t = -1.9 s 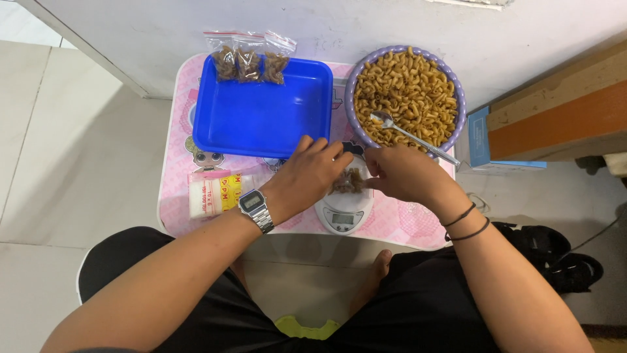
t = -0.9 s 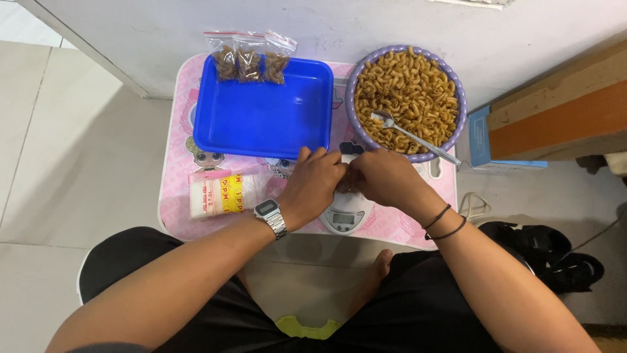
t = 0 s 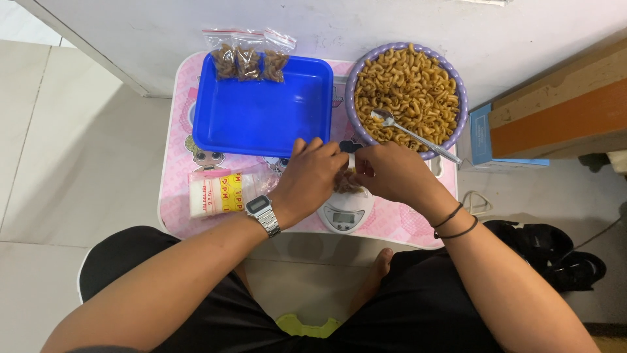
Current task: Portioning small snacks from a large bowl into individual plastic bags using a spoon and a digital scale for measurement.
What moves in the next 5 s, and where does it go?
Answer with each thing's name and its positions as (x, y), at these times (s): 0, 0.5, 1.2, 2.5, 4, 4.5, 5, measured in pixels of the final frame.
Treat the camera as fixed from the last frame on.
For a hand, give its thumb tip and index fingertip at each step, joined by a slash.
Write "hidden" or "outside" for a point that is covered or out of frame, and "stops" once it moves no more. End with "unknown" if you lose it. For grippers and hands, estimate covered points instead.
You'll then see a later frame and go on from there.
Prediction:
small clear zip bag of snacks: (349, 179) (351, 179) (353, 161) (348, 160) (354, 156) (354, 164) (354, 163)
left hand: (338, 165)/(345, 163) (338, 168)/(344, 165) (362, 162)/(353, 159) (346, 140)/(349, 155) (368, 169)/(358, 144) (375, 190)/(360, 143) (375, 183)/(359, 135)
right hand: (360, 179)/(365, 176) (361, 177)/(365, 173) (371, 157)/(369, 156) (351, 156)/(352, 152) (368, 155)/(368, 153) (367, 161)/(363, 151) (364, 158)/(360, 152)

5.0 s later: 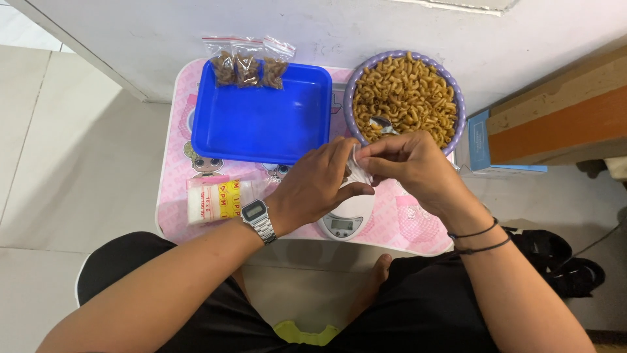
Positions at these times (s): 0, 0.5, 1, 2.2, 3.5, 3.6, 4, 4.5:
small clear zip bag of snacks: (354, 170) (353, 167) (356, 166) (361, 161) (347, 151) stops
metal spoon: (389, 127) (389, 127) (389, 127) (389, 127) (415, 105) (412, 119) (418, 101) (425, 113)
left hand: (375, 189)/(358, 142) (373, 183)/(362, 141) (374, 184)/(361, 139) (374, 183)/(364, 143) (364, 166)/(348, 134) stops
right hand: (364, 165)/(360, 158) (361, 169)/(355, 154) (370, 164)/(357, 155) (368, 176)/(371, 157) (439, 127)/(421, 111) (434, 133)/(418, 122) (444, 123)/(426, 106) (455, 128)/(435, 116)

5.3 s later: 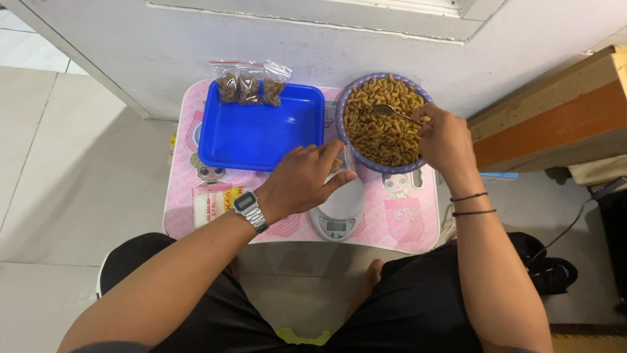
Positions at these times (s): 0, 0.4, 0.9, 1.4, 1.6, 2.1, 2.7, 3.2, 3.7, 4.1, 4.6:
small clear zip bag of snacks: (340, 162) (340, 163) (340, 164) (340, 164) (340, 164) (339, 162) (333, 153) (333, 150) (325, 138) (332, 150) (338, 160)
metal spoon: (405, 117) (406, 118) (401, 122) (395, 125) (394, 128) (394, 130) (402, 135) (378, 152) (408, 137) (395, 140) (388, 136)
left hand: (353, 175)/(341, 148) (353, 176)/(340, 148) (353, 177)/(341, 149) (353, 177)/(340, 150) (353, 177)/(340, 151) (353, 174)/(339, 148) (350, 166)/(334, 141) (348, 165)/(329, 138) (335, 140)/(326, 130) (325, 131)/(332, 140) (336, 142)/(340, 155)
right hand: (427, 131)/(413, 121) (426, 131)/(413, 122) (426, 133)/(411, 126) (419, 135)/(405, 127) (421, 138)/(405, 130) (420, 138)/(404, 131) (434, 147)/(418, 135) (407, 159)/(389, 149) (430, 149)/(419, 139) (406, 159)/(417, 149) (347, 153)/(342, 151)

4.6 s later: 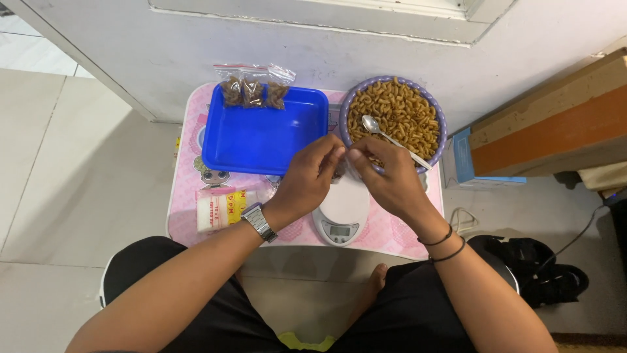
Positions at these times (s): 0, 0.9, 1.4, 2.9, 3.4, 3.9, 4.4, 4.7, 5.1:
small clear zip bag of snacks: (343, 165) (343, 164) (350, 156) (345, 194) (345, 194) (346, 192) (329, 131) (310, 108) (293, 84)
left hand: (341, 147)/(345, 160) (344, 152)/(341, 157) (344, 161)/(337, 165) (331, 171)/(324, 161) (334, 183)/(330, 171) (336, 191)/(342, 182) (326, 151)/(316, 139) (288, 148)/(276, 124) (282, 173)/(272, 160)
right hand: (353, 158)/(347, 156) (347, 168)/(341, 161) (371, 155)/(375, 152) (365, 180)/(362, 175) (364, 182)/(363, 176) (364, 181)/(368, 178) (333, 142)/(337, 137) (321, 108)/(324, 106) (303, 86)/(308, 83)

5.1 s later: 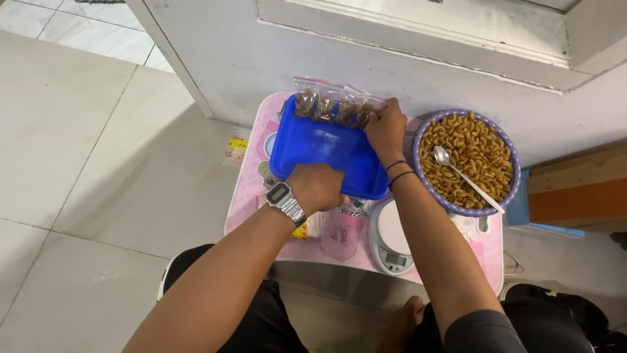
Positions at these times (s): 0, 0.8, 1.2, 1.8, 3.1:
left hand: (344, 198)/(333, 183) (345, 184)/(341, 169) (344, 187)/(337, 174) (343, 187)/(338, 174) (330, 202)/(321, 188)
right hand: (374, 114)/(380, 112) (348, 144)/(345, 119) (351, 145)/(338, 120) (344, 149)/(342, 124) (335, 229)/(336, 206)

